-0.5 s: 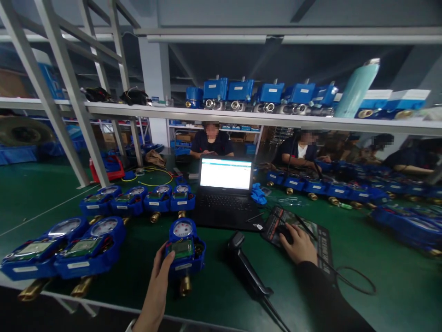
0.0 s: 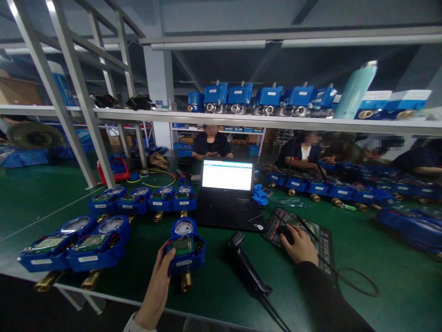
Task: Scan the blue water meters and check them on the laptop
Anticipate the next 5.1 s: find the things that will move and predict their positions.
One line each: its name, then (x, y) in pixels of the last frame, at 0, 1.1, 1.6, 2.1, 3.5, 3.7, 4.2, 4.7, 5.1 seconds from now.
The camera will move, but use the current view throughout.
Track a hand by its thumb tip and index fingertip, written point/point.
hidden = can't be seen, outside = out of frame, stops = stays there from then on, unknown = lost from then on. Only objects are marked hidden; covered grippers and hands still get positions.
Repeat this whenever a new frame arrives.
blue water meter: (184, 245) hidden (182, 238) (180, 245) (167, 241) stops
blue water meter: (107, 200) (107, 200) (107, 200) (107, 200) (107, 200) (107, 200) (113, 196) (117, 193) (98, 193)
blue water meter: (135, 200) (135, 200) (135, 200) (135, 200) (135, 200) (135, 200) (135, 200) (136, 195) (121, 191)

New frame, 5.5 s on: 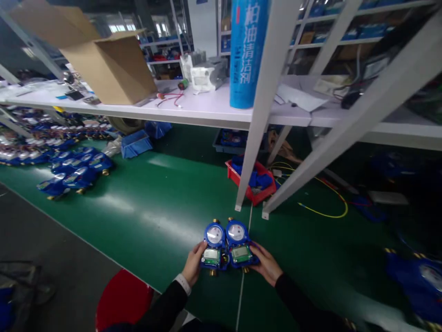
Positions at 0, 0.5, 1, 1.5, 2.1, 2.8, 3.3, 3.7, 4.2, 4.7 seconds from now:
blue water meter: (213, 246) (157, 193) hidden hidden hidden hidden hidden hidden (152, 186) (152, 186)
blue water meter: (239, 243) (175, 193) hidden hidden hidden hidden hidden hidden (171, 185) (171, 185)
blue water meter: (418, 281) (418, 281) (418, 281) (418, 281) (418, 281) (429, 285) (390, 272) (411, 281) stops
blue water meter: outside outside outside outside outside outside outside outside (303, 242) (198, 222)
left hand: (207, 240)/(211, 242) (154, 191)/(157, 193) unknown
right hand: (251, 245)/(250, 241) (181, 194)/(186, 197) (193, 212)/(197, 198) outside/(437, 301) outside outside outside outside (345, 225)/(328, 242) (207, 203)/(205, 218)

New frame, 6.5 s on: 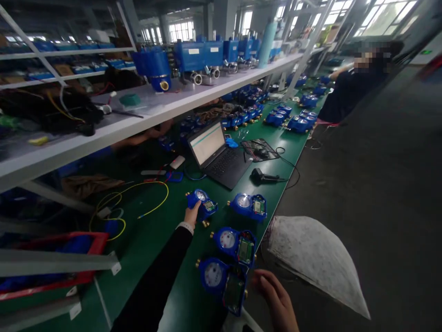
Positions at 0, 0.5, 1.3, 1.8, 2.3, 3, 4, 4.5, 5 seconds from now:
blue water meter: (202, 203) (202, 193) (214, 186) stops
blue water meter: (224, 281) (224, 281) (224, 281) (224, 286) (201, 292) outside hidden hidden hidden
blue water meter: (235, 244) (235, 244) (235, 244) (237, 248) (227, 257) (190, 255) outside outside outside
left hand: (197, 202)/(195, 204) (200, 193)/(198, 194) (182, 235)/(181, 232) (218, 284)/(209, 278) (192, 284)/(194, 278) outside unknown
right hand: (260, 278)/(253, 275) (281, 273)/(272, 275) (264, 239)/(259, 237) (239, 234)/(238, 238) (233, 245)/(226, 240) (203, 246)/(196, 255) outside outside outside

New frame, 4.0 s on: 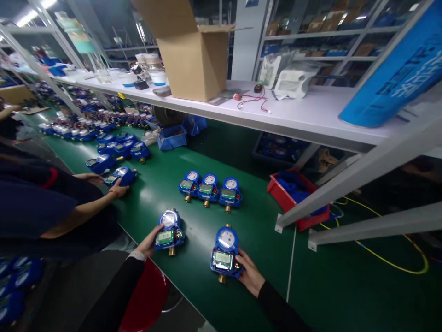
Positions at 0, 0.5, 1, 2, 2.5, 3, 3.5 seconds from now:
blue water meter: (168, 231) (166, 211) (169, 215) (171, 223) hidden hidden hidden
blue water meter: (225, 252) (251, 211) (215, 240) (192, 230) hidden hidden hidden
left hand: (166, 225)/(170, 228) (166, 207)/(167, 211) (167, 209)/(169, 213) unknown
right hand: (237, 256)/(236, 248) (260, 215)/(259, 212) (226, 245)/(226, 241) outside unknown

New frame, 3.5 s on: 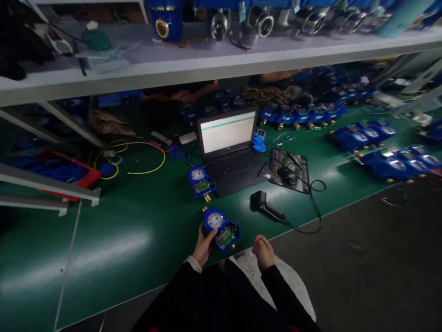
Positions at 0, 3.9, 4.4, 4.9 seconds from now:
blue water meter: (220, 230) (179, 199) stops
black handheld barcode scanner: (266, 206) (266, 206) (266, 206) (255, 213)

